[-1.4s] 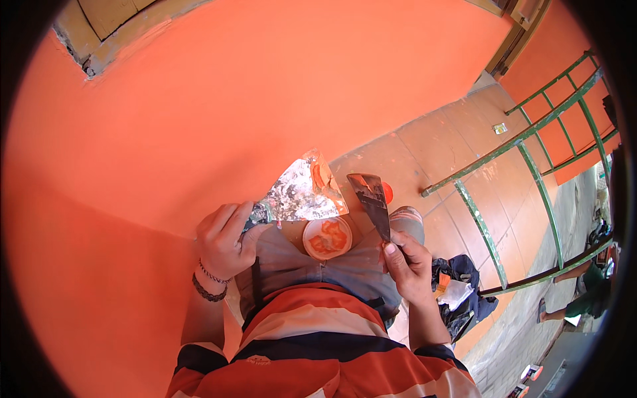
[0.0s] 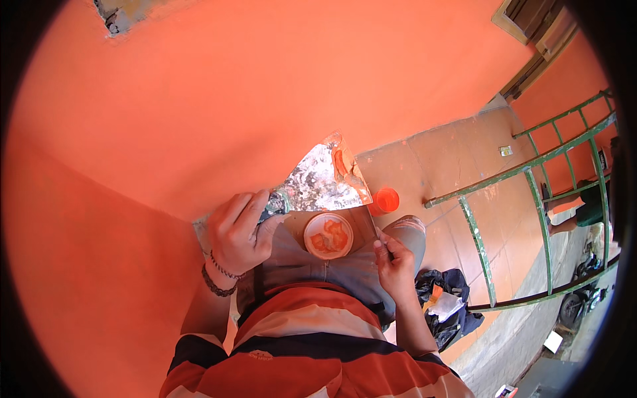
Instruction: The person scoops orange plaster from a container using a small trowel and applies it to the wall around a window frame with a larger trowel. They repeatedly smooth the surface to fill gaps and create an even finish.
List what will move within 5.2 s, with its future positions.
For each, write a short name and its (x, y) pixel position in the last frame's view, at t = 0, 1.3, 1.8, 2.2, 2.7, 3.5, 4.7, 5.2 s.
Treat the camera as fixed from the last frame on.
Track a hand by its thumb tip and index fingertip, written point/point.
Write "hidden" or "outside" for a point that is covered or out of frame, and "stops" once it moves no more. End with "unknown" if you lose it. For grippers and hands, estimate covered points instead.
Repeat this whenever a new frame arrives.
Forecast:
wide paint-spattered putty knife with dark handle: (309, 188) (302, 182) (294, 180) (298, 180) (297, 180) (301, 180) (300, 178) (299, 189)
dark steel putty knife with pale handle: (376, 230) (394, 177) (389, 188) (389, 174) (384, 173) (390, 185) (396, 193) (432, 211)
left hand: (272, 214)/(265, 191) (273, 214)/(265, 193) (269, 210)/(261, 192) (270, 210)/(262, 191) (271, 207)/(263, 191) (274, 207)/(267, 188) (275, 206)/(265, 189) (290, 219)/(277, 209)
right hand: (378, 246)/(378, 232) (421, 216)/(415, 195) (416, 217)/(409, 199) (416, 207)/(409, 186) (415, 214)/(406, 187) (418, 222)/(409, 196) (424, 226)/(415, 203) (457, 228)/(439, 222)

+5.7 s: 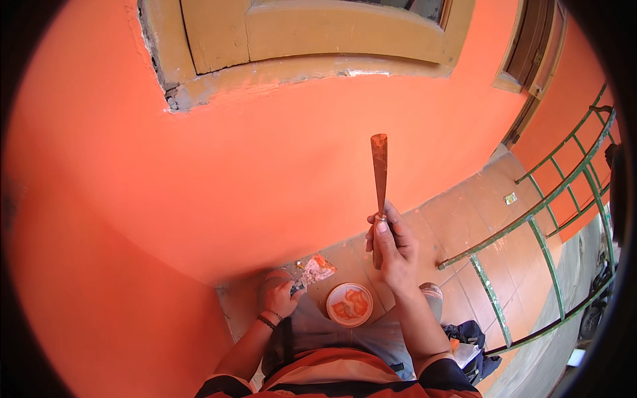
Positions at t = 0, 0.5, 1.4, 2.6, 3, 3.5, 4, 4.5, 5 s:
wide paint-spattered putty knife with dark handle: (311, 275) (312, 277) (311, 279) (311, 278) (315, 279) (307, 281) (297, 279) (293, 280) (313, 278)
dark steel putty knife with pale handle: (381, 193) (365, 133) (366, 134) (362, 161) (364, 224) (352, 260) (388, 279) (395, 281) (409, 246)
left hand: (303, 291)/(294, 283) (302, 295)/(296, 287) (303, 296)/(295, 287) (302, 294)/(294, 289) (308, 294)/(300, 291) (301, 293)/(292, 289) (292, 294)/(283, 283) (288, 294)/(279, 282) (305, 290)/(298, 280)
right hand: (380, 225)/(379, 200) (355, 169)/(367, 142) (357, 171)/(366, 144) (355, 194)/(362, 173) (366, 245)/(363, 229) (373, 280)/(347, 271) (401, 299)/(387, 290) (402, 294)/(393, 282) (408, 267)/(410, 252)

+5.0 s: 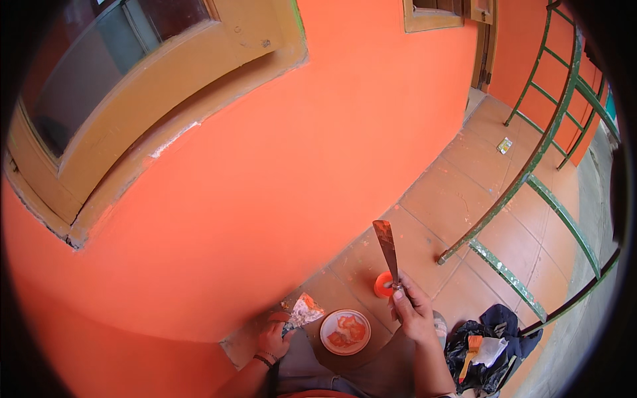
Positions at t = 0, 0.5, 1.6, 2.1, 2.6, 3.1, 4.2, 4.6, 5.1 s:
wide paint-spattered putty knife with dark handle: (301, 315) (303, 310) (304, 308) (305, 309) (304, 310) (302, 309) (271, 322) (279, 316) (291, 308)
dark steel putty knife with pale handle: (391, 263) (351, 146) (318, 130) (312, 136) (339, 158) (373, 249) (369, 298) (353, 295) (353, 288)
left hand: (295, 331)/(285, 322) (296, 324)/(289, 314) (297, 324)/(289, 316) (298, 325)/(291, 315) (298, 325)/(291, 316) (297, 324)/(290, 314) (274, 340)/(267, 337) (282, 335)/(273, 332) (284, 322)/(275, 312)
right hand: (396, 293)/(395, 270) (363, 190)/(361, 158) (325, 164)/(322, 139) (322, 169)/(317, 145) (343, 192)/(343, 167) (379, 272)/(371, 256) (385, 311)/(375, 314) (368, 303)/(359, 309) (366, 299)/(361, 303)

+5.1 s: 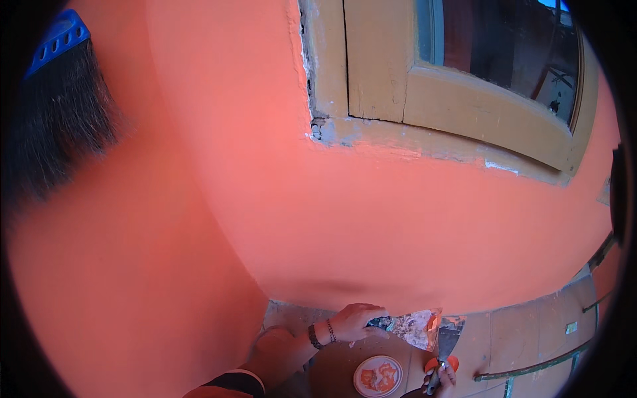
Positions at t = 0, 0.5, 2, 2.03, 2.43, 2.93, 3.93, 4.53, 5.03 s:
wide paint-spattered putty knife with dark handle: (404, 326) (388, 320) (384, 320) (384, 320) (377, 313) (382, 311) (386, 320) stops
dark steel putty knife with pale handle: (445, 349) (486, 307) (479, 323) (479, 322) (469, 320) (471, 327) (448, 342) (459, 349) (437, 349)
left hand: (385, 334)/(384, 320) (363, 324)/(369, 308) (364, 333)/(356, 322) (365, 332)/(356, 321) (363, 329)/(350, 318) (367, 328)/(355, 317) (356, 323)/(362, 305) (356, 322)/(358, 307) (355, 324)/(358, 309)
right hand: (446, 365)/(436, 366) (489, 335)/(469, 327) (466, 363)/(480, 336) (467, 363)/(480, 334) (464, 365)/(470, 333) (465, 373)/(475, 344) (454, 363)/(458, 349) (457, 382)/(468, 368) (437, 386)/(445, 369)

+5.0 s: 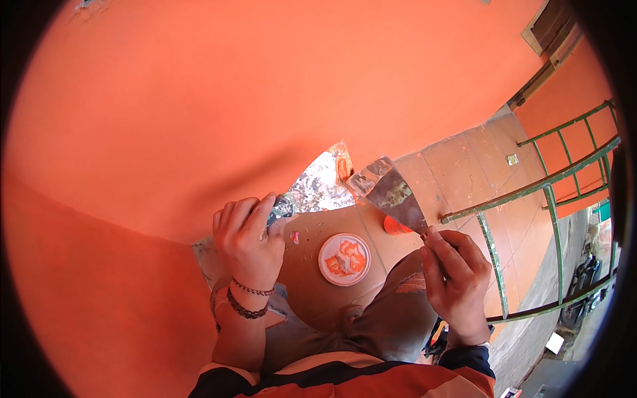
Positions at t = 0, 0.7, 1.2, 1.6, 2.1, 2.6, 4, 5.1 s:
dark steel putty knife with pale handle: (403, 207) (391, 200) (406, 196) (406, 205) (421, 209) (405, 130) hidden hidden
right hand: (428, 253)/(430, 230) (420, 242)/(419, 221) (434, 232)/(435, 216) (433, 240)/(432, 223) (451, 237)/(449, 222) (491, 188)/(464, 146) unknown

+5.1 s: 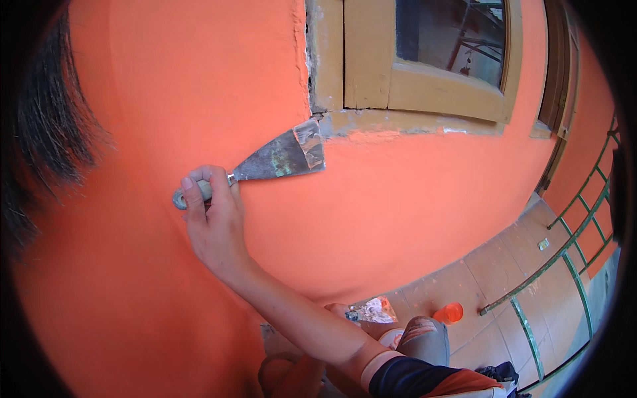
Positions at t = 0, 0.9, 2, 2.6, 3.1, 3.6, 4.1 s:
wide paint-spattered putty knife with dark handle: hidden hidden hidden hidden (357, 305) (384, 296) (390, 298)
dark steel putty knife with pale handle: (260, 166) (269, 179) (265, 179) (270, 181) (364, 280) (443, 301) (431, 293)
right hand: (184, 182)/(192, 180) (189, 205)/(194, 204) (191, 201)/(196, 200) (196, 212)/(201, 209) (379, 330)/(373, 328) (458, 327)/(454, 308) (451, 317)/(442, 298)

